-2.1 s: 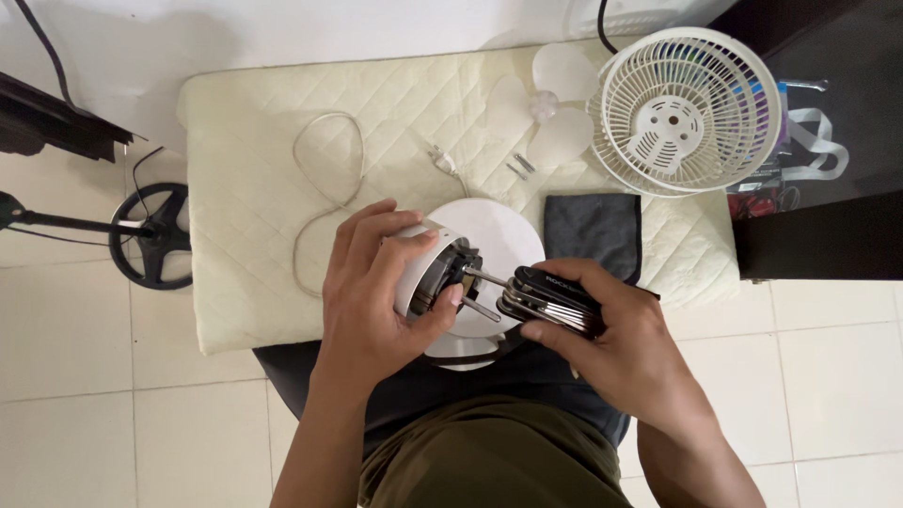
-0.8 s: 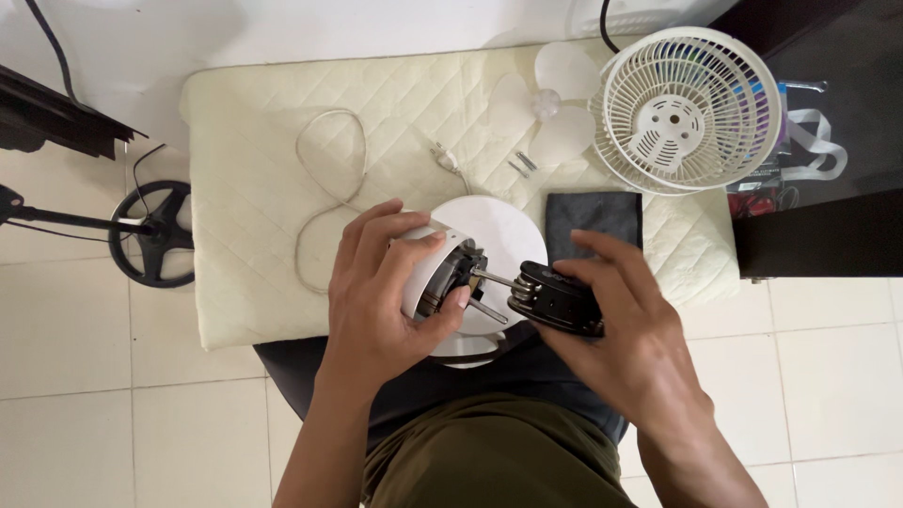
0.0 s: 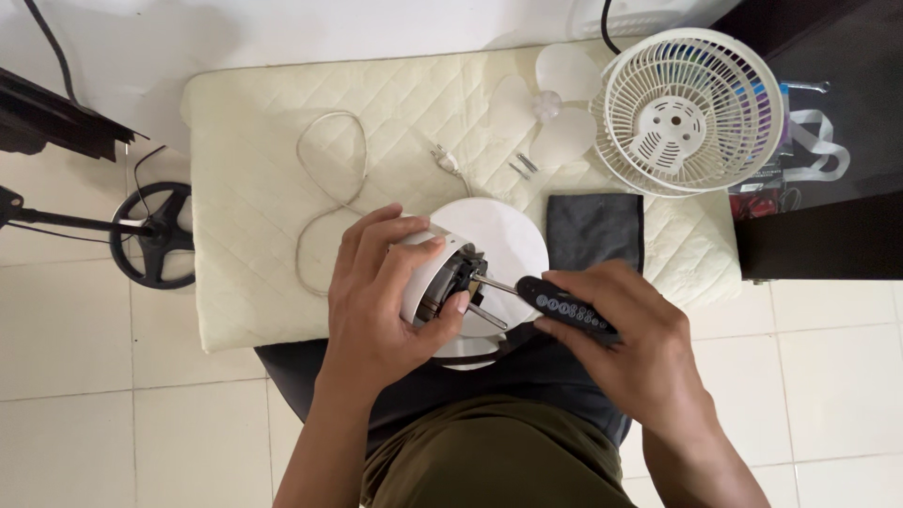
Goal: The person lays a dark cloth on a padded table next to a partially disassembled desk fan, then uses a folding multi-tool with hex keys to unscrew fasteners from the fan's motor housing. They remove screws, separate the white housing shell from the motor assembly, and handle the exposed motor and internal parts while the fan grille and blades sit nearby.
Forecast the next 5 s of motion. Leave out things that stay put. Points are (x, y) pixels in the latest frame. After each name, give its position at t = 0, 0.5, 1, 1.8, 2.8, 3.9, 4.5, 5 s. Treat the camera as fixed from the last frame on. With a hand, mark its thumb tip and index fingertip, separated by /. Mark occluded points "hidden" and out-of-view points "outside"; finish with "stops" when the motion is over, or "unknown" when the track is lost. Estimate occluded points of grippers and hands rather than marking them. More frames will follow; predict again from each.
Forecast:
right hand: (547, 323)/(554, 277) (544, 327)/(539, 282) (539, 330)/(566, 248) (556, 330)/(560, 265) (536, 334)/(536, 283) (539, 336)/(547, 280) (542, 324)/(537, 271) (541, 330)/(564, 257)

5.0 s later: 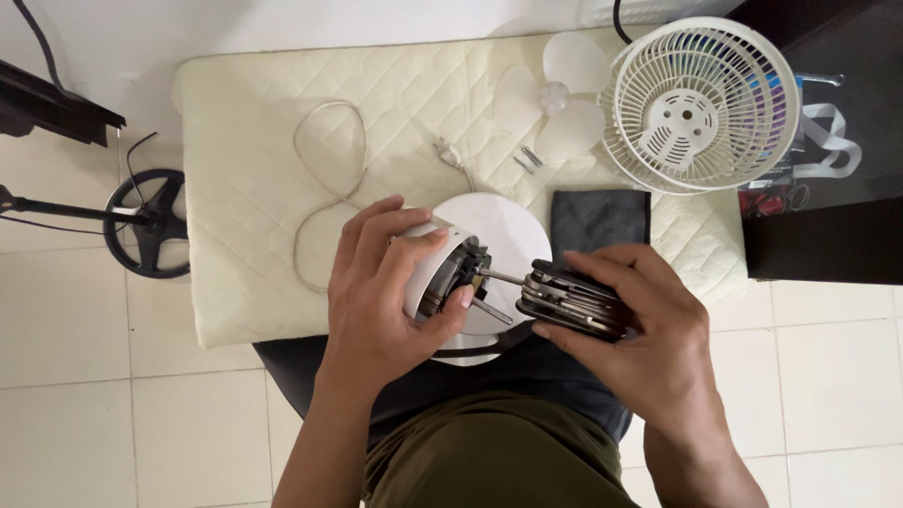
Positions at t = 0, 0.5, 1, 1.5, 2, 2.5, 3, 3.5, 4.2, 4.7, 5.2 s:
black folding multi-tool: (573, 301) (561, 308) (578, 306) (569, 308) (573, 304) (585, 275) (576, 313) (570, 314) (582, 305) (569, 301) (573, 300)
right hand: (543, 327)/(568, 252) (530, 341)/(552, 270) (552, 321)/(558, 277) (546, 332)/(549, 273) (555, 331)/(560, 268) (563, 301)/(585, 247) (551, 346)/(569, 282) (543, 346)/(560, 280) (556, 327)/(577, 281) (573, 316)/(568, 277) (555, 329)/(568, 269)

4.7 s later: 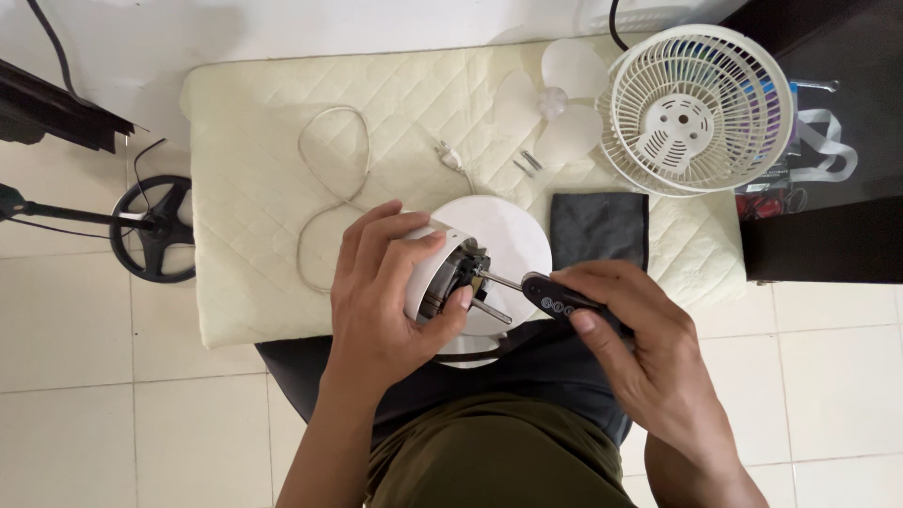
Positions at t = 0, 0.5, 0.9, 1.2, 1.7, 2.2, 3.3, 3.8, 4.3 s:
right hand: (572, 315)/(566, 276) (554, 329)/(566, 268) (556, 327)/(567, 263) (552, 319)/(567, 277) (560, 312)/(545, 284) (544, 338)/(554, 273) (538, 340)/(549, 275) (536, 327)/(542, 275) (541, 328)/(540, 281)

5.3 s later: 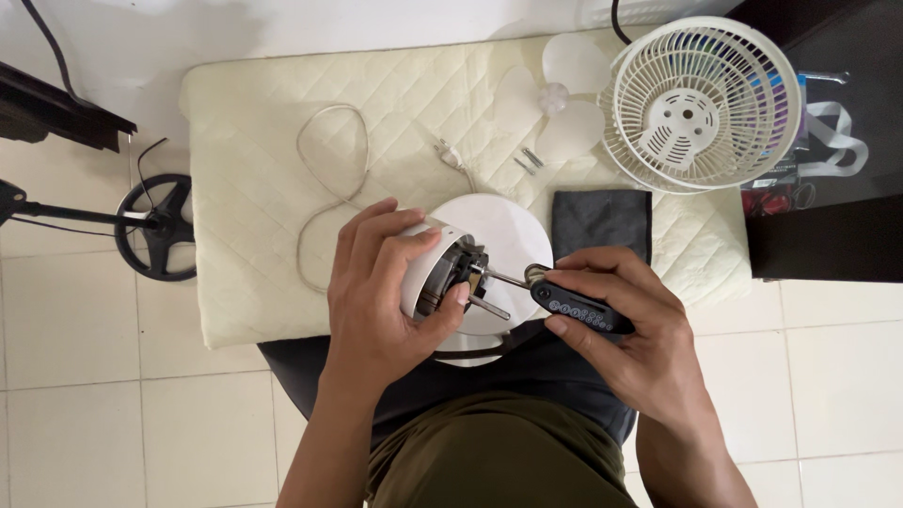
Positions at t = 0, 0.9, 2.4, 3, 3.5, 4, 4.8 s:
black folding multi-tool: (577, 302) (548, 268) (573, 259) (575, 185) (536, 167) (558, 208) (569, 242)
white fan housing with motor: (435, 270) (434, 269) (436, 271) (437, 266) (436, 260) (432, 259) (412, 258)
long metal screw: hidden hidden (500, 269) (532, 179) (526, 176) stops
black motor bearing bracket: hidden (466, 286) (469, 285) (470, 280) (470, 275) (468, 271) (465, 262)
metal rotor with shaft: (480, 302) (479, 301) (482, 305) (481, 295) (481, 292) (483, 280) (483, 260)
left hand: (460, 283)/(431, 236) (461, 282)/(432, 235) (462, 287)/(435, 238) (463, 273)/(433, 228) (463, 268)/(430, 222) (448, 267)/(424, 223) (413, 274)/(370, 197)
right hand: (549, 325)/(553, 280) (568, 285)/(555, 228) (523, 279)/(541, 225) (553, 196)/(571, 163) (527, 178)/(532, 146) (541, 212)/(558, 179) (557, 260)/(577, 213)

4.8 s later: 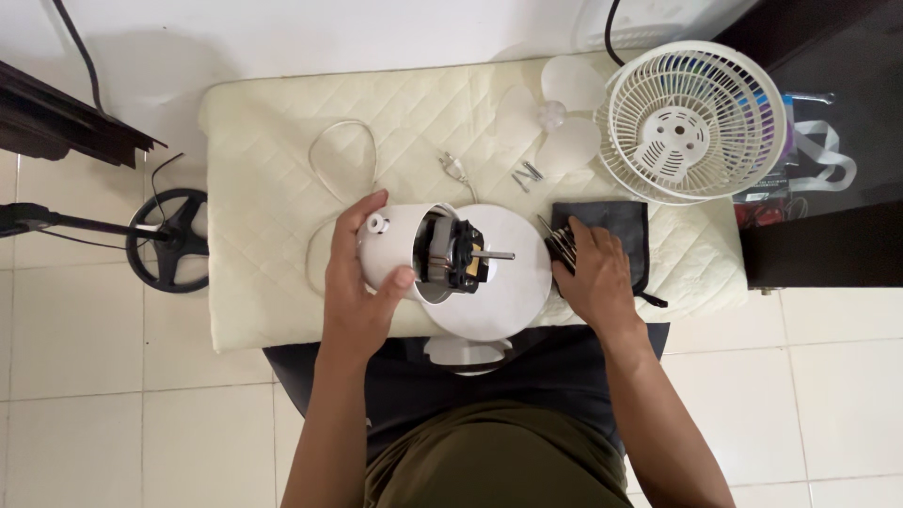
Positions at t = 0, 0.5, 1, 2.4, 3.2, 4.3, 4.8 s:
left hand: (417, 265)/(378, 194) (386, 269)/(368, 208) (353, 271)/(358, 215) (348, 259)/(359, 210) (352, 219)/(359, 216) (350, 220)/(385, 212) (415, 288)/(363, 206)
right hand: (554, 264)/(574, 219) (558, 265)/(575, 219) (560, 266)/(578, 220) (575, 248)/(580, 217) (566, 253)/(568, 224) (560, 256)/(560, 228) (562, 248)/(574, 215)

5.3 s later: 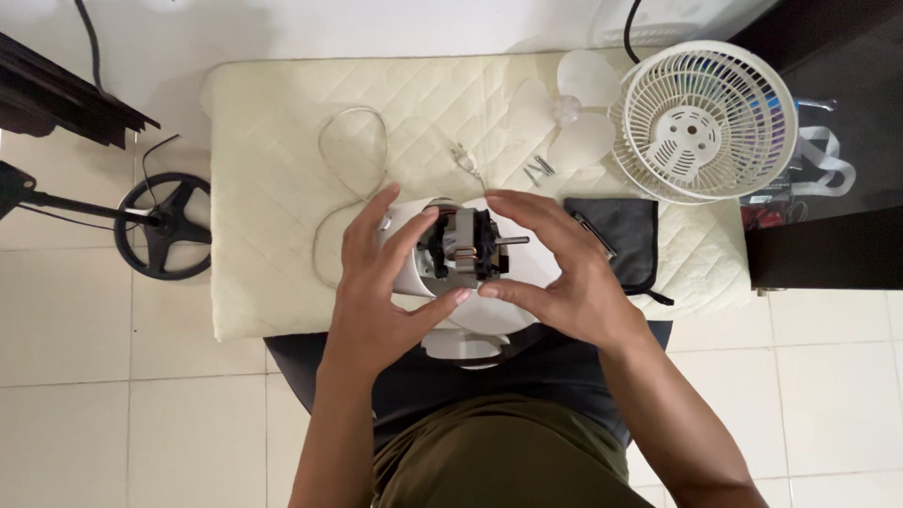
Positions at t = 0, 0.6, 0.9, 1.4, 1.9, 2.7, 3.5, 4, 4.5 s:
black motor bearing bracket: (487, 244) (549, 240) (594, 192) (566, 205) (559, 195) stops
metal rotor with shaft: (501, 241) (491, 243) (485, 248) (489, 254) (499, 251) (495, 253) (503, 246) (506, 237) (562, 260)
left hand: (467, 295)/(434, 215) (450, 283)/(433, 211) (436, 285)/(420, 218) (441, 283)/(419, 217) (460, 303)/(408, 211) (446, 284)/(408, 211) (464, 287)/(416, 211) (460, 292)/(418, 201) (463, 301)/(406, 196)
right hand: (482, 293)/(494, 203) (540, 277)/(551, 216) (572, 217)/(595, 167) (538, 212)/(554, 172) (470, 298)/(476, 208) (503, 260)/(512, 249) (533, 241)/(524, 239) (560, 222)/(548, 229) (601, 210)/(576, 222)

